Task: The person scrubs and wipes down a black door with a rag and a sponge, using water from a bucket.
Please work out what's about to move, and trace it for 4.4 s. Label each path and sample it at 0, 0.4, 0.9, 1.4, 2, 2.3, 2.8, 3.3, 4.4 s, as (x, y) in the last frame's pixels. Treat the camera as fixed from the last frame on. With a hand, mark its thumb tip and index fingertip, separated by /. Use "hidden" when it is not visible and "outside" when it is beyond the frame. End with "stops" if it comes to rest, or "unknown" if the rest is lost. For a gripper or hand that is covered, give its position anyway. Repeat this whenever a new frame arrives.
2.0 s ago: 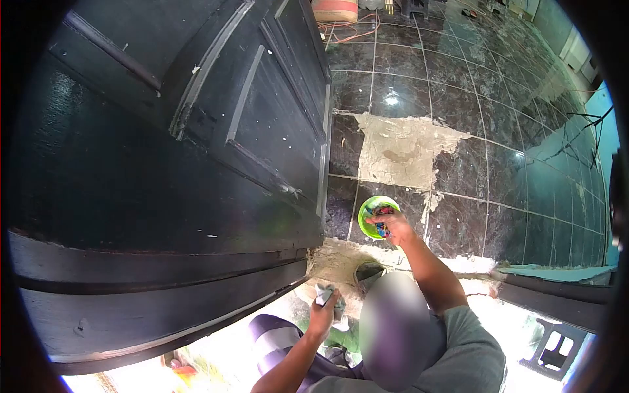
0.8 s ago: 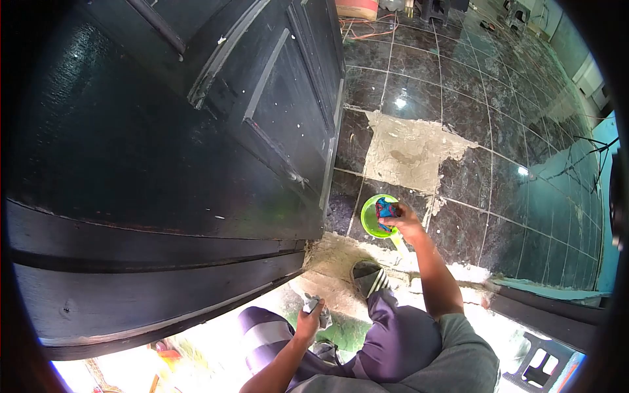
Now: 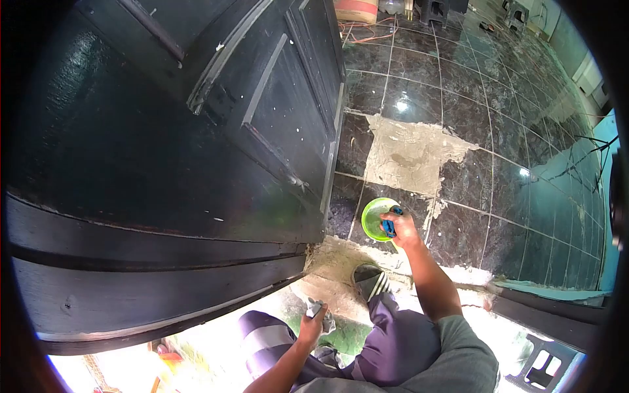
blue multicolored patterned rag: (390, 222) (382, 214) (382, 210) (385, 219) (385, 220) (386, 217) (380, 218) (382, 210) (433, 181)
light gray cloth: (318, 312) (316, 312) (318, 312) (320, 311) (319, 312) (318, 312) (319, 312) (318, 312) (302, 320)
left hand: (325, 304)/(326, 309) (323, 304)/(324, 309) (325, 304)/(325, 310) (327, 305)/(329, 308) (326, 306)/(327, 310) (325, 305)/(326, 309) (326, 304)/(327, 310) (327, 306)/(327, 311) (307, 312)/(307, 313)
right hand: (383, 213)/(386, 212) (373, 208)/(372, 204) (372, 210)/(378, 218) (385, 222)/(383, 208) (383, 215)/(383, 208) (377, 214)/(379, 200) (370, 206)/(377, 214) (373, 215)/(379, 221) (419, 213)/(406, 152)

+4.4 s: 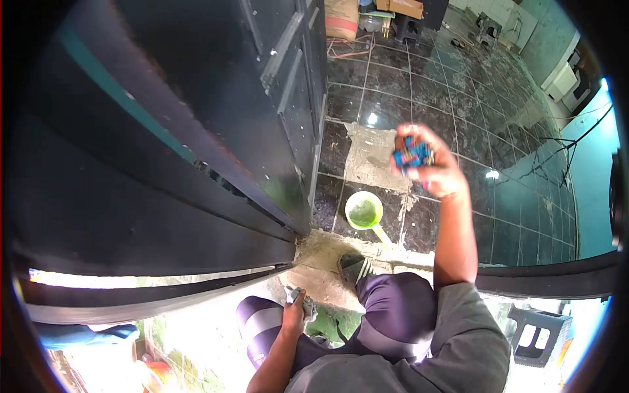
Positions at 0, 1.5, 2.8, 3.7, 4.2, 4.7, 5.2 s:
blue multicolored patterned rag: (413, 154) hidden hidden hidden hidden hidden (84, 20)
light gray cloth: (301, 301) (275, 313) (273, 305) (267, 300) (271, 297) (270, 298) (265, 308)
left hand: (305, 292)/(305, 294) (286, 311)/(279, 305) (278, 303)/(278, 299) (267, 297)/(274, 299) (272, 297)/(274, 290) (276, 298)/(273, 293) (273, 307)/(271, 302)

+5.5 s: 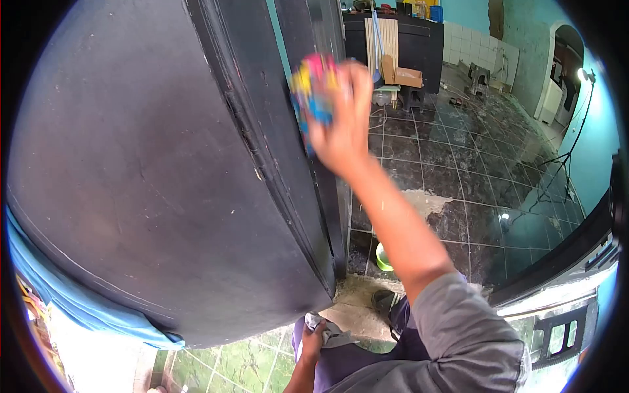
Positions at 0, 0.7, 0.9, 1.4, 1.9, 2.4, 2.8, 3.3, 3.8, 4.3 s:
blue multicolored patterned rag: (313, 93) (346, 230) (347, 189) (351, 210) (349, 197) (351, 198) (350, 192) (352, 203) (353, 204) (354, 197)
right hand: (311, 117)/(314, 89) (346, 216)/(351, 205) (344, 199)/(350, 185) (346, 212)/(352, 200) (345, 205)/(352, 192) (345, 204)/(353, 192) (346, 200)/(354, 189) (346, 211)/(354, 200) (347, 210)/(354, 197) (348, 208)/(355, 195)

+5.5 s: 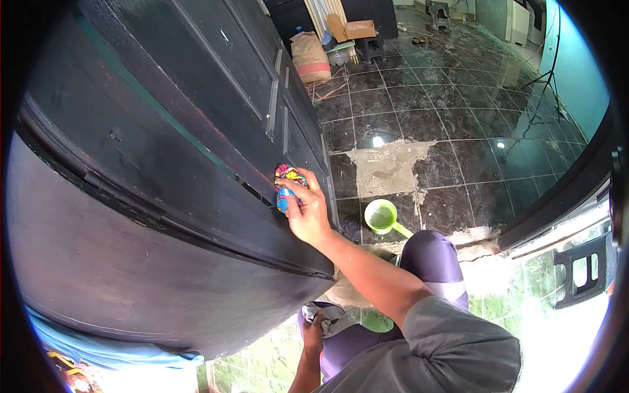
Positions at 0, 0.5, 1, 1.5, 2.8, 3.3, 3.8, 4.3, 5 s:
blue multicolored patterned rag: (288, 184) (311, 213) (293, 201) (263, 183) (231, 172) (302, 232) (250, 212) (320, 235) (341, 231)
light gray cloth: (325, 316) (324, 317) (318, 318) (318, 310) (312, 306) (317, 310) (328, 295) (342, 304) (357, 303)
left hand: (320, 312)/(317, 309) (322, 311)/(319, 308) (315, 311)/(313, 310) (319, 305)/(316, 304) (318, 302)/(316, 300) (321, 305)/(318, 303) (335, 295)/(332, 288) (347, 302)/(346, 293) (362, 301)/(360, 300)
right hand: (294, 201)/(284, 186) (314, 214)/(307, 200) (119, 15)/outside (268, 192)/(263, 161) (250, 178)/(222, 168) (313, 234)/(293, 229) (249, 193)/(231, 187) (328, 239)/(324, 235) (336, 232)/(335, 231)

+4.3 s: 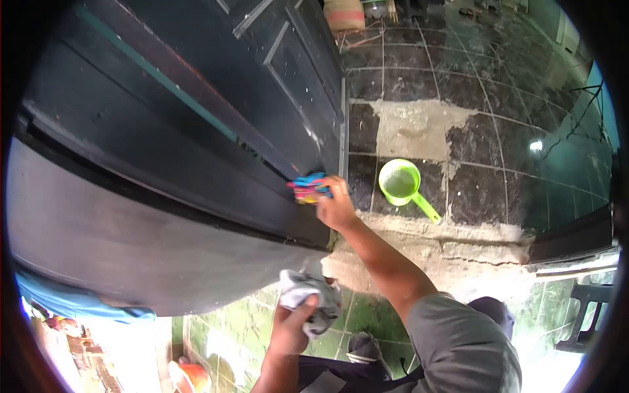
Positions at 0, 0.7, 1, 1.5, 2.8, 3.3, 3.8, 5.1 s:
blue multicolored patterned rag: (310, 189) (345, 190) (311, 153) (337, 174) (322, 115) (343, 175) (225, 18) (305, 133)
light gray cloth: (311, 298) (341, 295) (346, 287) (356, 267) (336, 268) (326, 269) hidden (316, 262)
left hand: (318, 298)/(322, 282) (348, 294)/(346, 290) (353, 285)/(351, 278) (365, 267)/(360, 266) (349, 262)/(345, 258) (327, 262)/(329, 262) (323, 264)/(319, 257) (324, 257)/(319, 256)
right hand: (321, 196)/(315, 189) (339, 191)/(337, 188) (314, 167)/(316, 157) (335, 183)/(337, 181) (303, 141)/(309, 121) (337, 174)/(335, 172) (231, 61)/(235, 46) (312, 160)/(313, 154)

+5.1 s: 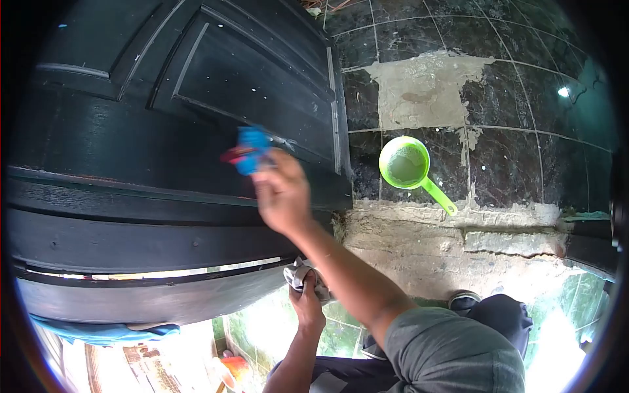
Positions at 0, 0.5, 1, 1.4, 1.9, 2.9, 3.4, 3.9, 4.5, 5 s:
blue multicolored patterned rag: (249, 151) (250, 177) (342, 180) (352, 186) (354, 187) (357, 189) stops
light gray cloth: (305, 278) (305, 280) (334, 281) (336, 283) (341, 276) (342, 280) stops
left hand: (312, 274)/(309, 270) (324, 276)/(318, 267) (339, 283)/(315, 262) (342, 285)/(331, 268) (346, 279)/(338, 263) (349, 283)/(336, 267) stops
right hand: (265, 180)/(264, 174) (274, 206)/(271, 194) (337, 190)/(339, 184) (345, 191)/(348, 188) (347, 192)/(353, 189) stops

